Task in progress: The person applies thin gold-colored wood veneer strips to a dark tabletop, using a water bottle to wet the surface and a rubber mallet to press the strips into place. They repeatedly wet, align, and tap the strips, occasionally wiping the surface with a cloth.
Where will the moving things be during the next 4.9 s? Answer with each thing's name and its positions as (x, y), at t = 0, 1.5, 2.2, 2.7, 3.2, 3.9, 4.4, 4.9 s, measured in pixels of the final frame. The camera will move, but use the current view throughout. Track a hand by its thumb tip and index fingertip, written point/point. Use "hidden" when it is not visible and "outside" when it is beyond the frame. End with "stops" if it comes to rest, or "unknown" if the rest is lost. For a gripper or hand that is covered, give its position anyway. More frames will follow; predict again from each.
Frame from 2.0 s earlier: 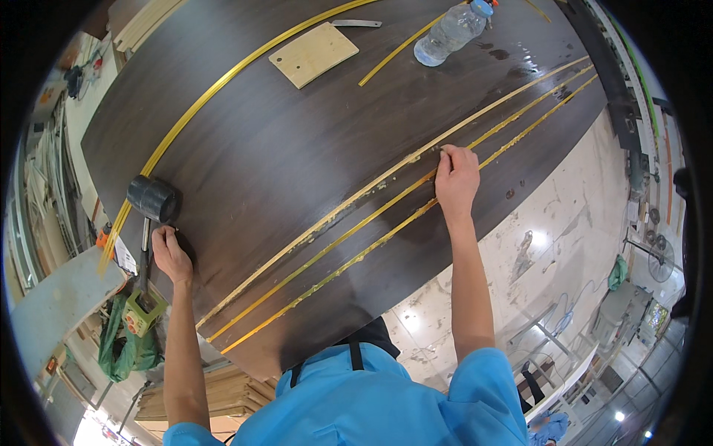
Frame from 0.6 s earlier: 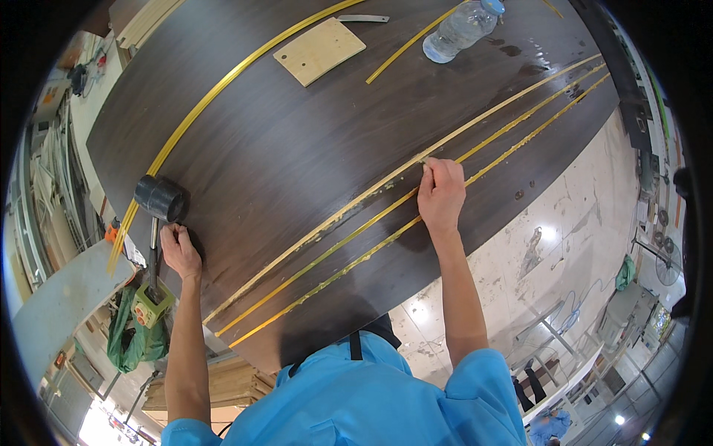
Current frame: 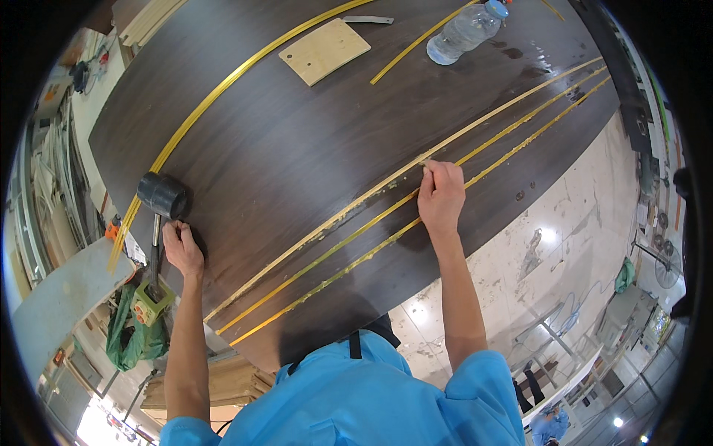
small flat metal scraper blade: (422, 164) (408, 178) (407, 179) (390, 188) (367, 202) (350, 213) (348, 215) (360, 207)
left hand: (183, 225)/(181, 227) (186, 221)/(185, 223) (187, 220)/(185, 222) (188, 220)/(186, 222) (189, 219)/(187, 220) (191, 216)/(189, 217) stops
right hand: (430, 168)/(430, 163) (415, 183)/(415, 178) (408, 188)/(408, 182) (400, 189)/(399, 184) (374, 208)/(373, 205) (353, 219)/(353, 216) (356, 217)/(355, 213) (359, 217)/(358, 212)

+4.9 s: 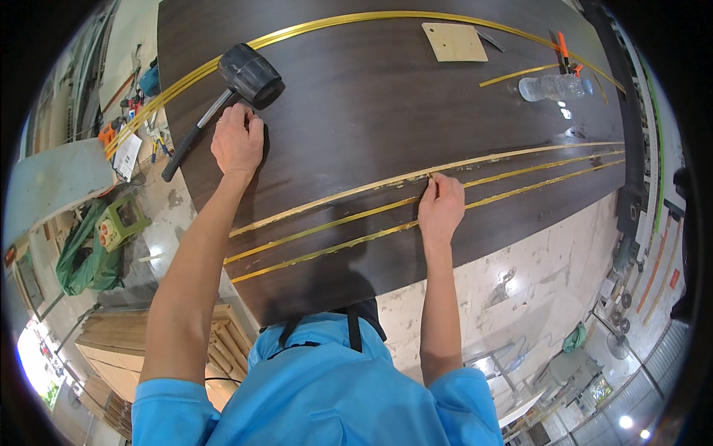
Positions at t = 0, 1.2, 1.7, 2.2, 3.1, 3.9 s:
small flat metal scraper blade: (430, 176) (399, 185) (391, 188) (382, 225) (284, 275) (255, 402)
left hand: (253, 116)/(248, 118) (256, 116)/(251, 118) (257, 115)/(253, 116) (265, 112)/(261, 110) (261, 350)/(262, 350) (349, 386)/(352, 383)
right hand: (427, 184)/(427, 180) (406, 191)/(407, 185) (399, 193)/(400, 189) (388, 206)/(387, 198) (281, 280)/(274, 265) (260, 402)/(258, 400)

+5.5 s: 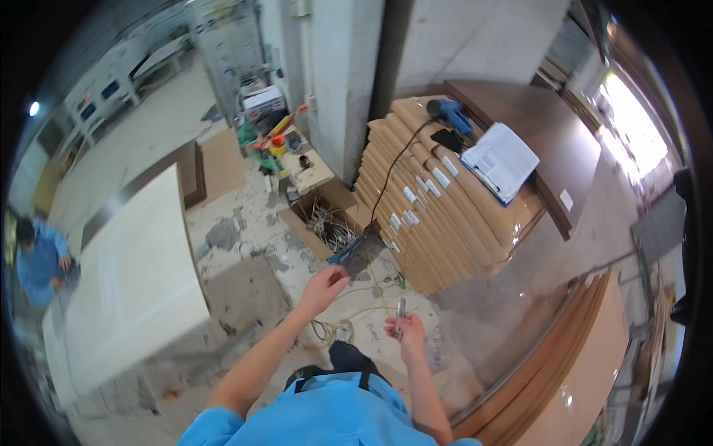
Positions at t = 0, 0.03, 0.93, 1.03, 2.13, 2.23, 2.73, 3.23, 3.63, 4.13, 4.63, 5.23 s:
small flat metal scraper blade: (400, 317) (402, 307) (442, 366) (442, 386) outside outside outside hidden hidden hidden hidden hidden
black cloth: (448, 139) (448, 139) (456, 279) (456, 353) outside outside outside hidden hidden hidden hidden hidden
left hand: (342, 289)/(340, 284) (356, 269)/(354, 263) (443, 275)/(446, 271) (445, 341)/(448, 337) outside outside outside outside unknown
right hand: (401, 321)/(399, 318) (402, 307)/(401, 304) (426, 371)/(429, 366) (428, 387)/(431, 382) outside outside outside unknown

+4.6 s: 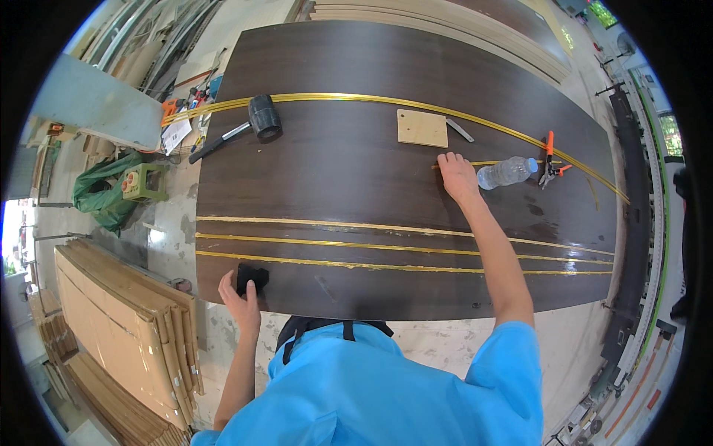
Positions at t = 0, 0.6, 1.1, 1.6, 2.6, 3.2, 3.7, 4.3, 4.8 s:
black cloth: (252, 280) (253, 278) (246, 269) (249, 295) (285, 297) (305, 292) (287, 293) (221, 254) (220, 257)
short gold strip offcut: (593, 194) (593, 194) (593, 194) (593, 194) (567, 187) (341, 287) (304, 289) (220, 190) (207, 174)
left hand: (249, 283)/(231, 272) (253, 281)/(238, 270) (243, 269)/(234, 263) (242, 292)/(231, 292) (277, 294)/(268, 294) (295, 291)/(291, 273) (293, 290)/(287, 286) (223, 253)/(219, 255) (222, 255)/(217, 258)
right hand: (444, 167)/(444, 163) (434, 180)/(431, 173) (434, 245)/(438, 237) (580, 199)/(581, 198) (561, 186)/(564, 177) (326, 277)/(321, 281) (301, 288)/(305, 295) (213, 199)/(211, 197) (205, 201)/(204, 201)

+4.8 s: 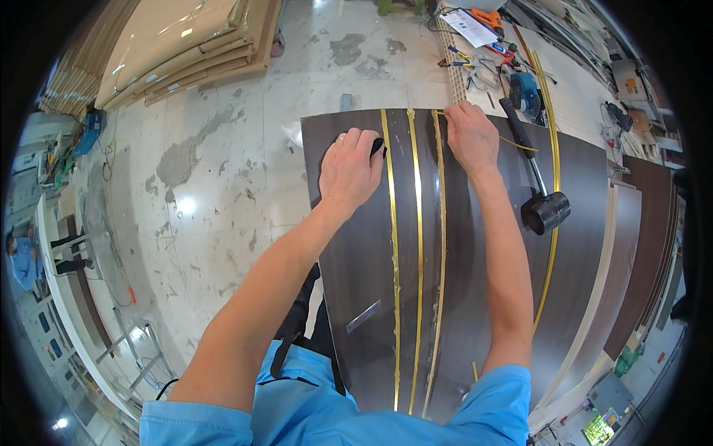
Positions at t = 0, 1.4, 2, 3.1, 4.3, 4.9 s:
short gold strip offcut: (499, 137) (498, 171) (500, 218) (504, 261) (502, 249) (508, 235)
right hand: (450, 117)/(449, 114) (453, 138)/(455, 138) (458, 184)/(459, 185) (465, 220)/(464, 218) (460, 223)/(457, 220) (462, 210)/(461, 206)

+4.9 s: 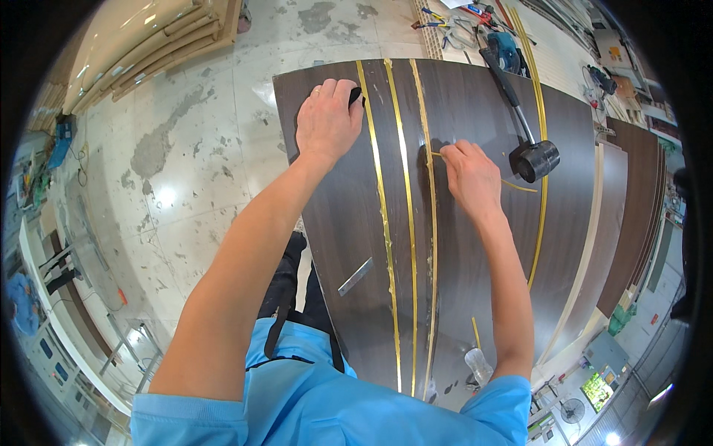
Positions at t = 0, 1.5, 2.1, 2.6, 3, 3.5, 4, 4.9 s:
black cloth: (354, 96) (420, 148) (419, 170) (390, 188) (348, 121) (323, 109) (331, 117) (331, 117)
short gold strip offcut: (500, 181) (420, 222) (446, 185) (412, 219) (448, 101) (402, 296) (407, 351) (409, 330)
clear plastic water bottle with blue cap: (479, 367) (479, 367) (479, 367) (479, 367) (479, 367) (479, 367) (479, 367) (391, 211)
left hand: (358, 100)/(351, 90) (425, 145)/(425, 136) (419, 155)/(428, 157) (393, 178)/(397, 173) (345, 113)/(337, 103) (320, 93)/(324, 75) (462, 367)/(489, 341) (386, 237)/(391, 194)
right hand: (449, 159)/(447, 155) (421, 175)/(429, 174) (448, 196)/(452, 196) (414, 230)/(415, 230) (451, 105)/(452, 102) (391, 224)/(393, 219) (400, 357)/(401, 353) (409, 333)/(409, 329)

